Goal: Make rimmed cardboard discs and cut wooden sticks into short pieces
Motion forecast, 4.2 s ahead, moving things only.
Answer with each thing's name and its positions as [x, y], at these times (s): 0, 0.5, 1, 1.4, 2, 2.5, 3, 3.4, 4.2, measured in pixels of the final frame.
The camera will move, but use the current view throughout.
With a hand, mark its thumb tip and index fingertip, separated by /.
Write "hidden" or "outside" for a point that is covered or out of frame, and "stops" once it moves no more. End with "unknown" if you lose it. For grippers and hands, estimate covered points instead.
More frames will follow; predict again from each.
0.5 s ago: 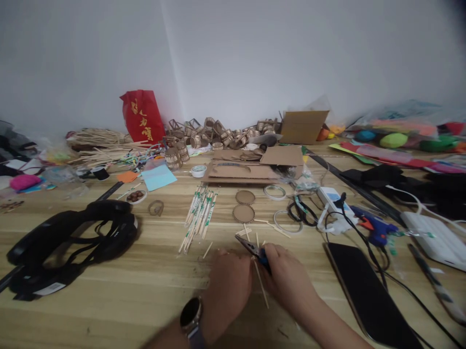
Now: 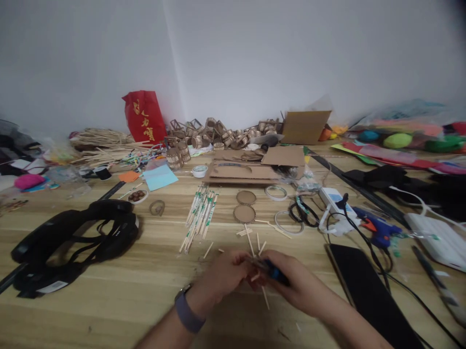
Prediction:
blue-and-black pliers: [269, 269] [267, 257] [262, 255] [256, 262] [276, 245] [275, 246] [263, 254] [270, 253] [267, 256]
long wooden stick: [257, 267] [257, 267] [257, 267] [257, 267] [270, 240] [265, 242] [244, 236] [226, 217] [235, 212]
short wooden stick: [252, 264] [252, 258] [244, 253] [219, 228] [236, 246] [236, 253] hidden hidden hidden
left hand: [259, 263]/[257, 273] [262, 257]/[258, 272] [247, 245]/[248, 255] [219, 229]/[220, 238] [234, 237]/[237, 240] [267, 262]/[267, 279] [256, 249]/[258, 262] [241, 237]/[248, 248] [243, 237]/[246, 248]
right hand: [264, 272]/[262, 276] [261, 271]/[255, 257] [256, 268]/[253, 253] [269, 275]/[258, 260] [272, 255]/[271, 257] [260, 252]/[262, 252] [256, 269]/[251, 250] [254, 262]/[261, 263] [273, 280]/[254, 257]

